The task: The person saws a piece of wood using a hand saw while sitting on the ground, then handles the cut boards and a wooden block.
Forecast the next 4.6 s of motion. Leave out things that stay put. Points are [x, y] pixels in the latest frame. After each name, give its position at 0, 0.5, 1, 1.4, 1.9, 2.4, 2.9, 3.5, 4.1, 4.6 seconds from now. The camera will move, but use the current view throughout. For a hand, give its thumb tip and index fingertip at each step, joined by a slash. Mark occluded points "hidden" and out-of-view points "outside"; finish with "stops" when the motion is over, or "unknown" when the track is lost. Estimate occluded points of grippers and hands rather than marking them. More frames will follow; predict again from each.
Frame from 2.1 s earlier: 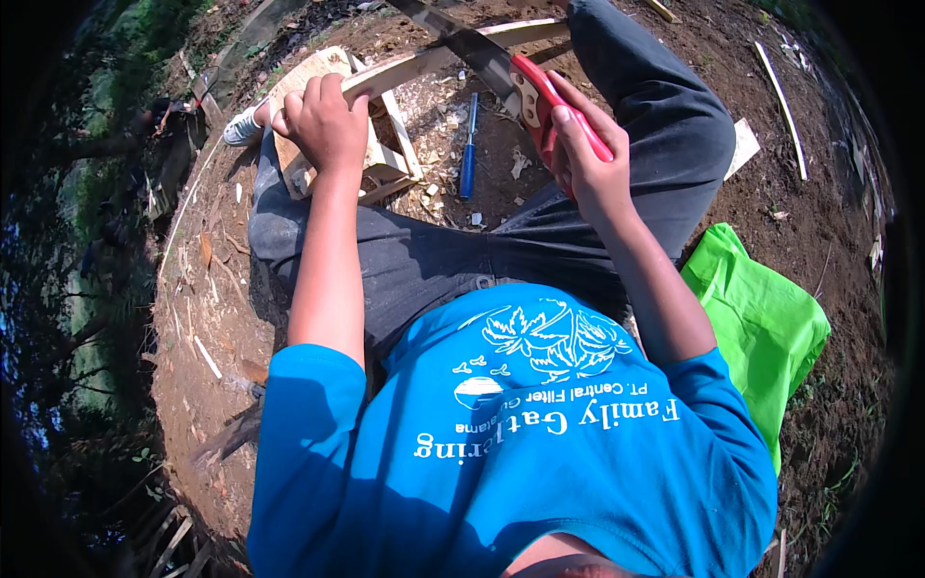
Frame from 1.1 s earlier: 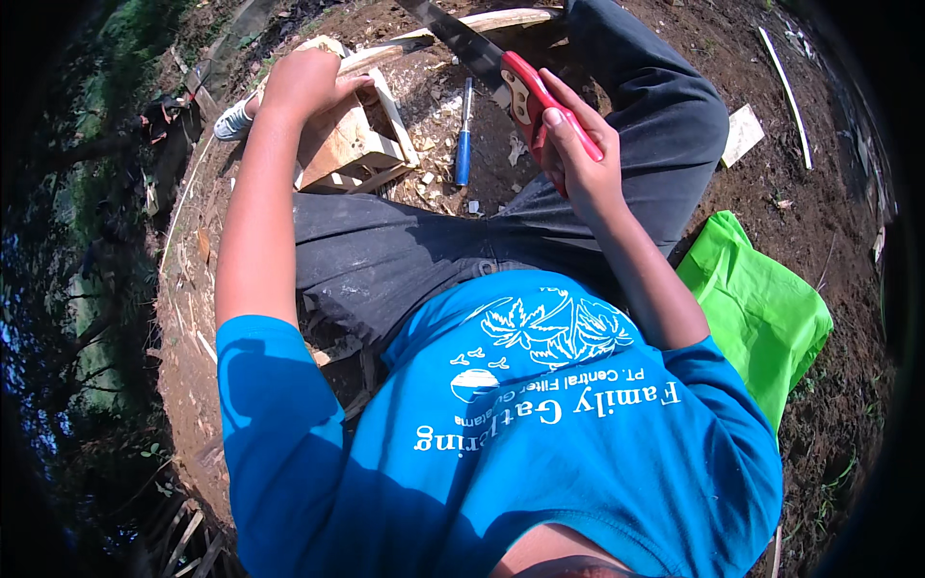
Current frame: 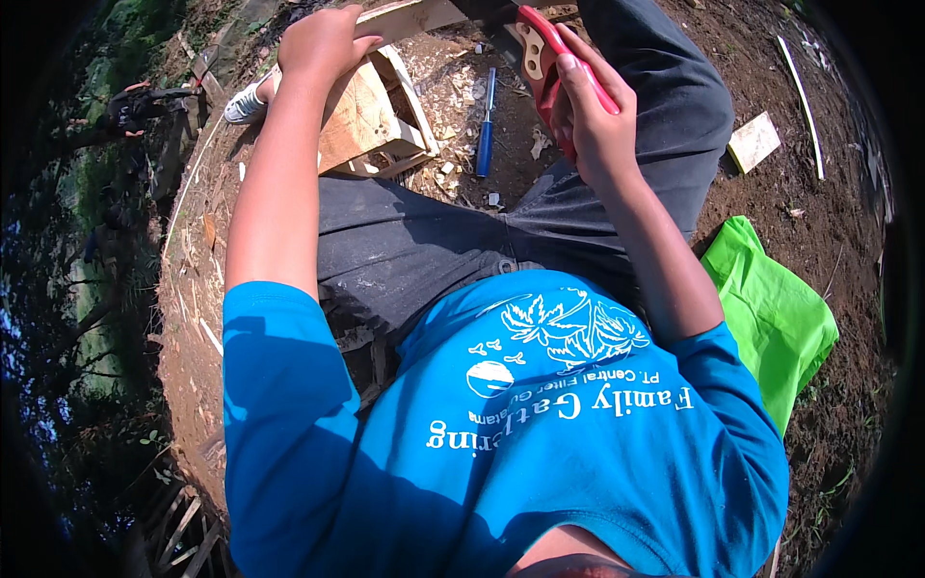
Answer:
hand saw with red handle: [528, 36] [542, 63] [506, 21] outside outside outside outside outside outside outside
left hand: [380, 43]/[355, 18] [374, 39]/[352, 21] [376, 30]/[354, 13] [390, 29]/[369, 18] [382, 43]/[373, 29] [386, 43]/[373, 30] [384, 36]/[372, 30] [391, 31]/[372, 26] [403, 20]/[386, 10] [397, 31]/[373, 24]
right hand: [563, 57]/[556, 30] [610, 107]/[594, 75] [522, 19]/outside outside [515, 12]/outside [512, 2]/outside outside outside outside [492, 15]/outside

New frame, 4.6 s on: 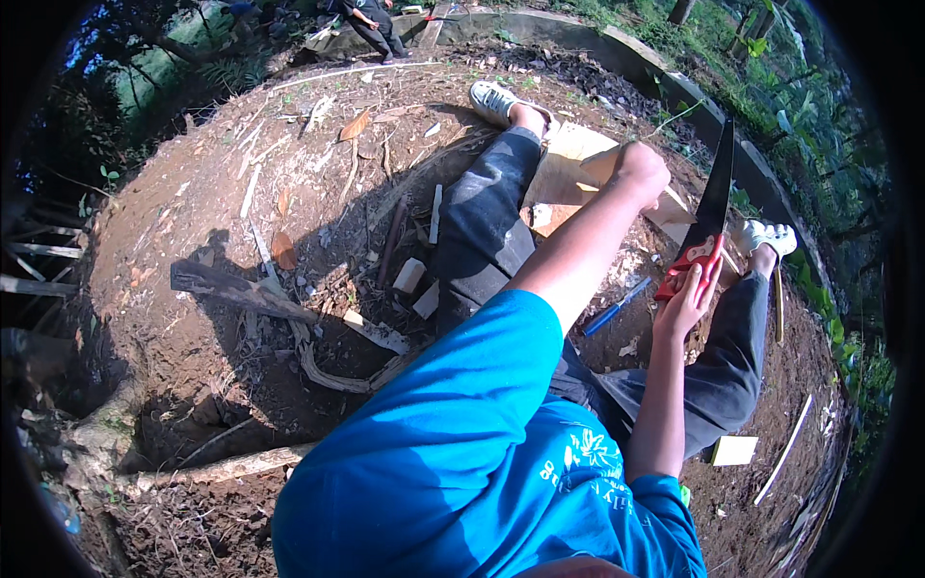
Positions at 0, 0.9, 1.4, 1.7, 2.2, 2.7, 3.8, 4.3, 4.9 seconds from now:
hand saw with red handle: [710, 214] [705, 240] [709, 248] [702, 250] [713, 291] [702, 260] [706, 255] [713, 230] [719, 268]
long wooden plank: [671, 214] [666, 214] [675, 220] [671, 216] [673, 222] [670, 219] [670, 213] [675, 222] [662, 236]
left hand: [648, 207]/[641, 186] [646, 207]/[643, 190] [653, 205]/[650, 194] [646, 202]/[643, 187] [653, 200]/[650, 173] [651, 199]/[648, 174] [656, 195]/[653, 172] [649, 208]/[647, 183] [642, 233]/[634, 189]
right hand: [700, 266]/[718, 256] [716, 289]/[722, 274] [728, 282]/[731, 269] [701, 296]/[715, 281] [707, 304]/[720, 291] [721, 241]/[730, 226] [725, 247]/[736, 231] [708, 258]/[722, 248] [716, 295]/[721, 280]

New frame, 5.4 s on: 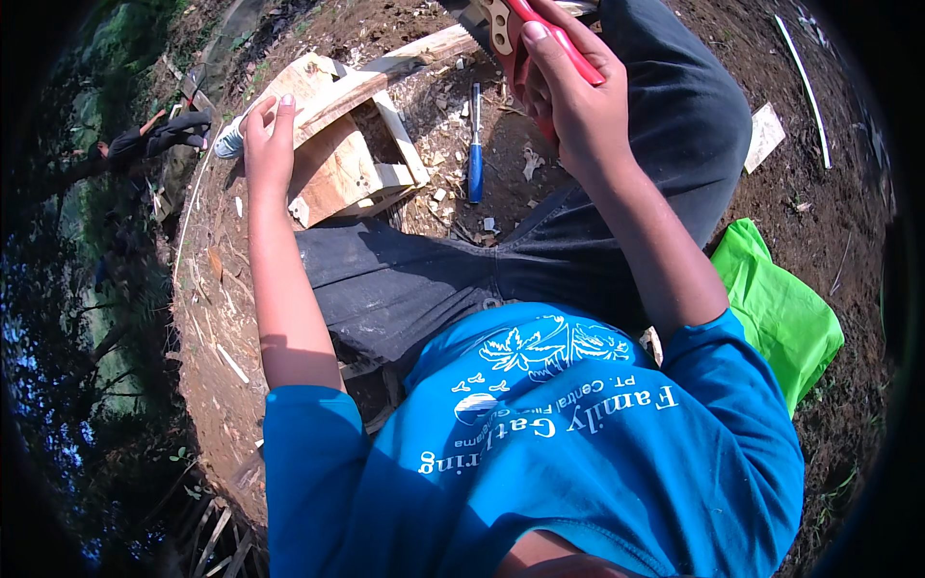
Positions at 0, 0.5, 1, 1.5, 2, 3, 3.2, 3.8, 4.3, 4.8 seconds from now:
hand saw with red handle: [494, 26] [749, 79] [707, 89] [707, 89] [707, 89] [707, 89] [707, 89] [745, 130] [718, 112] [728, 114]
long wooden plank: [405, 61] [414, 59] [399, 73] [407, 82] [409, 82] [404, 75] [417, 68] [442, 37] [413, 45] [412, 46]
left hand: [286, 103]/[274, 101] [296, 121]/[264, 99] [294, 146]/[260, 113] [250, 137]/[242, 122] [247, 133]/[247, 119] [311, 115]/[291, 95] [340, 166]/[325, 122] [314, 77]/[296, 78] [287, 96]/[263, 101] [293, 84]/[288, 108]
right hand: [541, 27]/outside [734, 102]/[744, 86] outside [359, 63]/[387, 69] [362, 64]/[388, 77] outside [697, 30]/[678, 21] [701, 158]/[709, 155] [679, 149]/[688, 148] [715, 142]/[708, 135]

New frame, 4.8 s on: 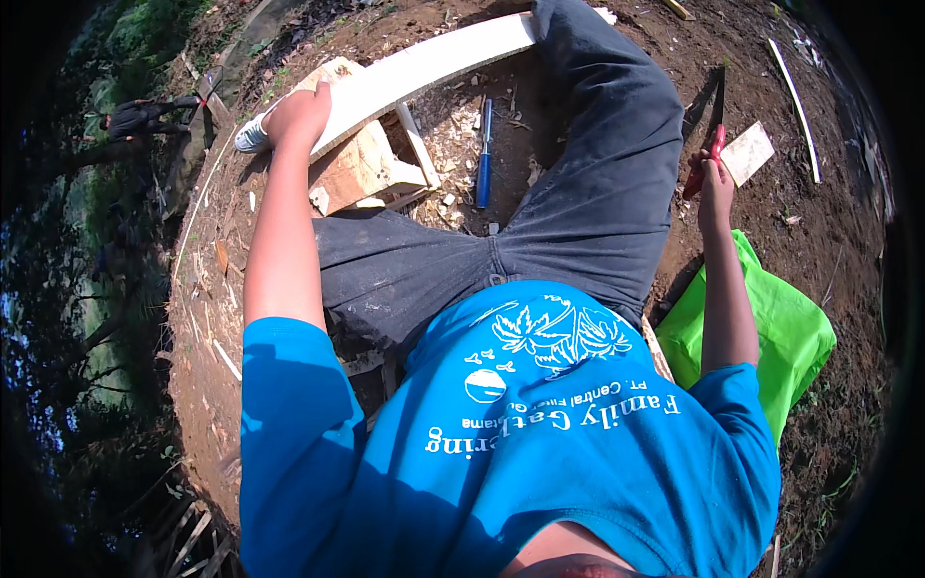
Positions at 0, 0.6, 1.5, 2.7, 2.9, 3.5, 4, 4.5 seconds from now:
hand saw with red handle: [717, 130] [468, 65] [459, 80] [481, 101] [448, 56] [437, 76] [465, 88] [433, 68]
long wooden plank: [434, 61] [420, 62] [386, 85] [396, 90] [394, 88] [392, 91] stops
left hand: [324, 83]/[314, 107] [317, 88]/[312, 117] [318, 94]/[312, 119] [313, 105]/[310, 102] [322, 95]/[319, 91] [322, 91]/[321, 82] [331, 80]/[332, 71] [333, 85]/[331, 73]
right hand: [706, 157]/[699, 152] [516, 107]/[510, 132] [474, 102]/[478, 123] [553, 114]/[561, 149] [468, 20]/[481, 41] [467, 78]/[473, 99] [520, 101]/[537, 131] [427, 21]/[425, 30]

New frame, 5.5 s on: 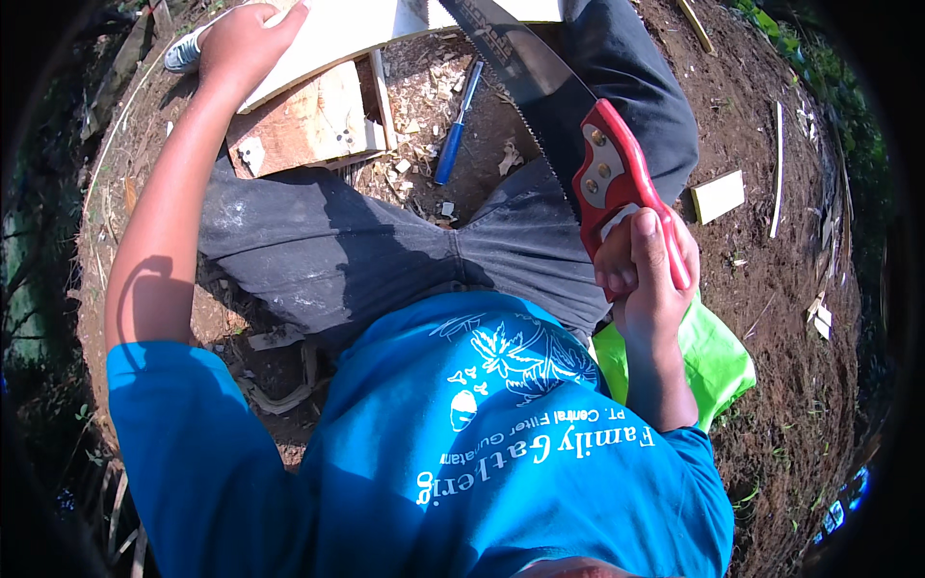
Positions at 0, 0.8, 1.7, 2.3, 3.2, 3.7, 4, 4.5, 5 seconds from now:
hand saw with red handle: [556, 108] [470, 5] [547, 126] outside outside outside outside [528, 49] [552, 64]
long wooden plank: [402, 20] [400, 11] [405, 2] [396, 7] [399, 17] outside [441, 1] [478, 8] [488, 15]
left hand: [306, 4]/[274, 34] [308, 8]/[275, 27] outside/[273, 34] [307, 5]/[269, 42] [338, 62]/outside [349, 46]/outside [342, 51]/outside [323, 57]/[305, 5] [296, 43]/[307, 3]
right hand: [643, 198]/[619, 224] outside [599, 229]/[577, 242] outside outside/[417, 3] outside [552, 16]/[534, 37] [552, 119]/[534, 138] [555, 138]/[540, 159]

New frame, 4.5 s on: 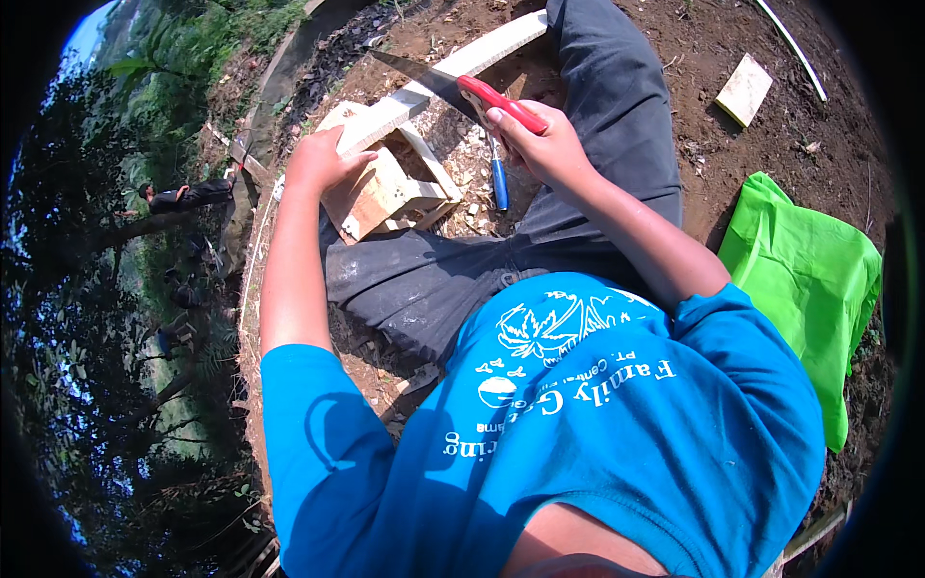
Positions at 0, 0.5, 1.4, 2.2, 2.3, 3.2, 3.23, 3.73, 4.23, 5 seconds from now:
hand saw with red handle: [451, 87] [467, 84] [685, 56] [679, 87] stops
long wooden plank: [437, 78] [448, 78] [481, 28] [443, 29] [452, 33] [404, 15] [392, 8] outside [834, 137] [819, 139]
short cut board with a knot: hidden hidden [429, 101] [374, 181] [370, 183] [373, 187] [372, 187] [354, 191] [341, 203] [357, 192]
small flat wooden block: [744, 90] [744, 90] [744, 90] [744, 90] [744, 90] [744, 90] [744, 90] [744, 90] [744, 90] [744, 40]
left hand: [371, 157]/[344, 131] [350, 155]/[345, 129] [433, 146]/[406, 105] [384, 208]/[387, 187] [381, 212]/[381, 192] [381, 210]/[380, 191] [381, 209]/[380, 189] [346, 214]/[366, 196] [328, 214]/[344, 197] [352, 201]/[344, 189]
right hand: [489, 115]/[500, 135] [498, 125]/[510, 144] [680, 73]/[672, 92] [516, 6]/outside [509, 21]/outside [478, 29]/outside [466, 24]/outside unknown

